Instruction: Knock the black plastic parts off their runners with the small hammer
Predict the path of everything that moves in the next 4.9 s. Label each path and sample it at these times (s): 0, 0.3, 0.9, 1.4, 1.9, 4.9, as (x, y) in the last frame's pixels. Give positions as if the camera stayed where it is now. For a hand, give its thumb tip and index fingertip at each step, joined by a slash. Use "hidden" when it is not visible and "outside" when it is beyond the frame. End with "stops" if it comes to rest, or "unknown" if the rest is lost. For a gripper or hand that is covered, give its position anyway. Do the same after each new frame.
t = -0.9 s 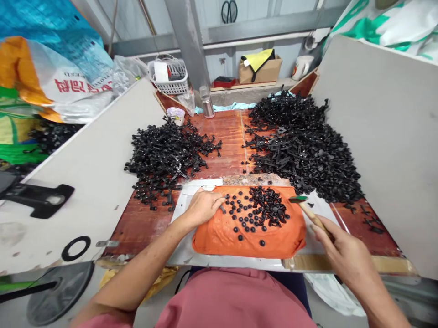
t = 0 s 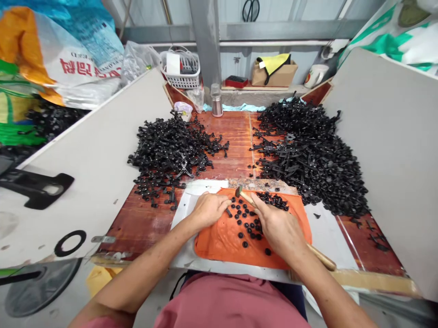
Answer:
small green-headed hammer with wooden handle: (270, 217) (267, 214) (266, 212) (300, 237) (292, 238) hidden
black plastic runner with round parts: (228, 209) (229, 209) (227, 201) (223, 197) (224, 198) hidden
left hand: (230, 200)/(225, 210) (230, 200)/(224, 212) (224, 199)/(226, 197) (224, 202)/(225, 207) (227, 204)/(226, 210) unknown
right hand: (260, 211)/(253, 194) (258, 210)/(250, 194) (265, 208)/(258, 190) (301, 244)/(293, 221) (294, 245)/(287, 224) unknown

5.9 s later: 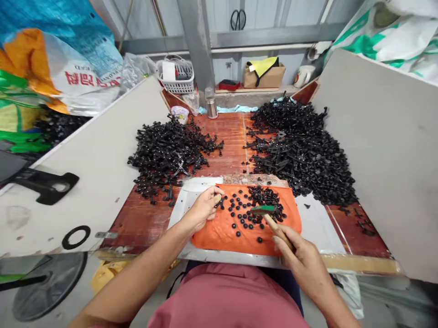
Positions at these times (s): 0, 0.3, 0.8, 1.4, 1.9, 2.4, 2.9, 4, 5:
small green-headed hammer with wooden handle: (279, 232) (286, 241) (280, 240) (260, 210) (259, 214) (255, 209) (252, 207) (246, 215) (302, 232)
black plastic runner with round parts: (221, 201) (226, 200) (227, 200) (226, 197) (224, 198) (223, 198) (212, 202) (224, 221) (224, 213)
left hand: (226, 193)/(222, 195) (233, 192)/(228, 195) (232, 195)/(228, 196) (233, 196)/(227, 195) (232, 196)/(228, 196) (228, 192)/(226, 192) (217, 199)/(212, 194) (225, 216)/(224, 209) (224, 197)/(227, 200)
right hand: (275, 238)/(269, 230) (286, 248)/(278, 242) (280, 246)/(272, 238) (261, 215)/(253, 195) (252, 211)/(246, 194) (254, 210)/(249, 194) (246, 207)/(248, 214) (235, 220)/(238, 223) (291, 235)/(291, 238)

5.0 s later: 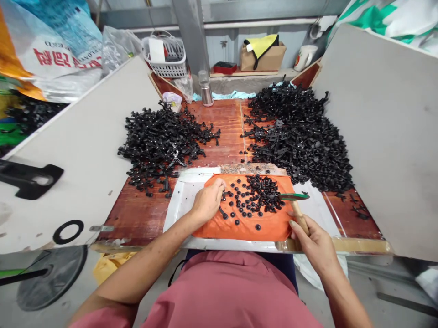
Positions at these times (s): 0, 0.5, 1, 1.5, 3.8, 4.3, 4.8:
small green-headed hammer with wooden handle: (300, 219) (295, 220) (295, 221) (296, 222) hidden (318, 223) (321, 222)
black plastic runner with round parts: hidden hidden hidden hidden hidden (271, 137) (235, 178)
left hand: (222, 187)/(225, 190) (223, 187)/(224, 189) (223, 185)/(225, 186) (223, 187)/(224, 187) (282, 146)/(284, 151) (282, 137)/(275, 140) (244, 173)/(236, 180)
right hand: (290, 222)/(289, 224) (287, 223)/(285, 217) stops

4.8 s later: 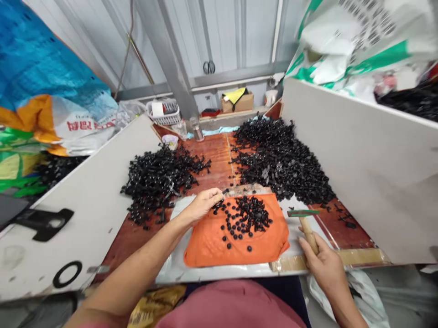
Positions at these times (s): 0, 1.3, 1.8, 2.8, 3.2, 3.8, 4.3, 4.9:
small green-headed hammer with wooden handle: (309, 236) (292, 245) (250, 253) (283, 248) (284, 249) (283, 249) (283, 248) (244, 239)
black plastic runner with round parts: (219, 202) (219, 246) (219, 246) (212, 227) (215, 226) stops
left hand: (226, 197)/(221, 204) (217, 243)/(215, 254) (219, 243)/(216, 254) (214, 224)/(214, 224) (215, 225)/(217, 224) (215, 226)/(218, 225) stops
right hand: (300, 239)/(299, 232) (291, 252)/(284, 233) (251, 256)/(238, 233) (282, 254)/(278, 234) (282, 252)/(279, 234) (281, 254)/(278, 234) (281, 253)/(277, 232) (244, 243)/(233, 223)

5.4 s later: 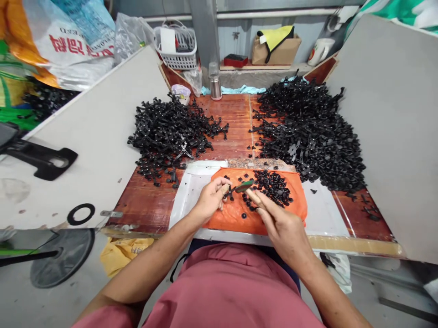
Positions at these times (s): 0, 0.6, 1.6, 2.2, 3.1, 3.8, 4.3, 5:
small green-headed hammer with wooden handle: (264, 208) (261, 206) (298, 233) (298, 233) (298, 233) (287, 238) (272, 235) (304, 232)
black plastic runner with round parts: (229, 191) (240, 215) (237, 222) (236, 221) (236, 221) (237, 223) (236, 223) (228, 197)
left hand: (232, 186)/(232, 186) (229, 212)/(233, 203) (237, 213)/(240, 216) (236, 213)/(239, 214) (237, 214)/(239, 215) (238, 215)/(240, 214) (238, 215)/(240, 215) (237, 211)/(237, 211)
right hand: (261, 211)/(254, 193) (251, 215)/(251, 217) (290, 236)/(288, 235) (290, 236)/(286, 226) (289, 236)/(286, 231) (287, 247)/(283, 220) (271, 239)/(262, 215) (303, 238)/(298, 218)

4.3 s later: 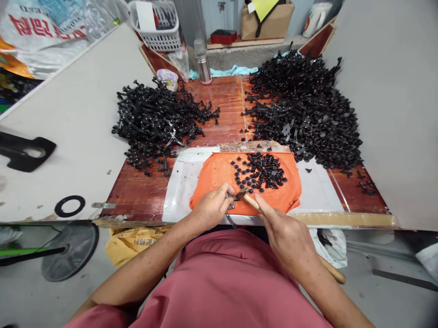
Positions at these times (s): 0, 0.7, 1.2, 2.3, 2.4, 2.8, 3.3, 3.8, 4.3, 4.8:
small green-headed hammer with wooden handle: (266, 213) (299, 209) (294, 208) (292, 210) (291, 210) (291, 210) (286, 203) (278, 186) (302, 209) (243, 197)
black plastic runner with round parts: (230, 205) (220, 180) (217, 172) (222, 172) (222, 173) (223, 173) (222, 171) (225, 175) (222, 175) (190, 179)
left hand: (231, 197)/(234, 197) (229, 193)/(230, 193) (226, 182)/(225, 184) (232, 177)/(232, 183) (232, 177)/(232, 183) (233, 177)/(232, 183) (231, 179)/(232, 183) (232, 181)/(233, 186) (228, 182)/(231, 183) (198, 185)/(200, 185)
right hand: (265, 217)/(255, 195) (297, 215)/(293, 196) (292, 214)/(288, 197) (289, 213)/(286, 195) (289, 213)/(286, 195) (288, 213)/(285, 195) (286, 209)/(280, 188) (276, 196)/(273, 170) (292, 212)/(290, 209) (249, 196)/(243, 196)

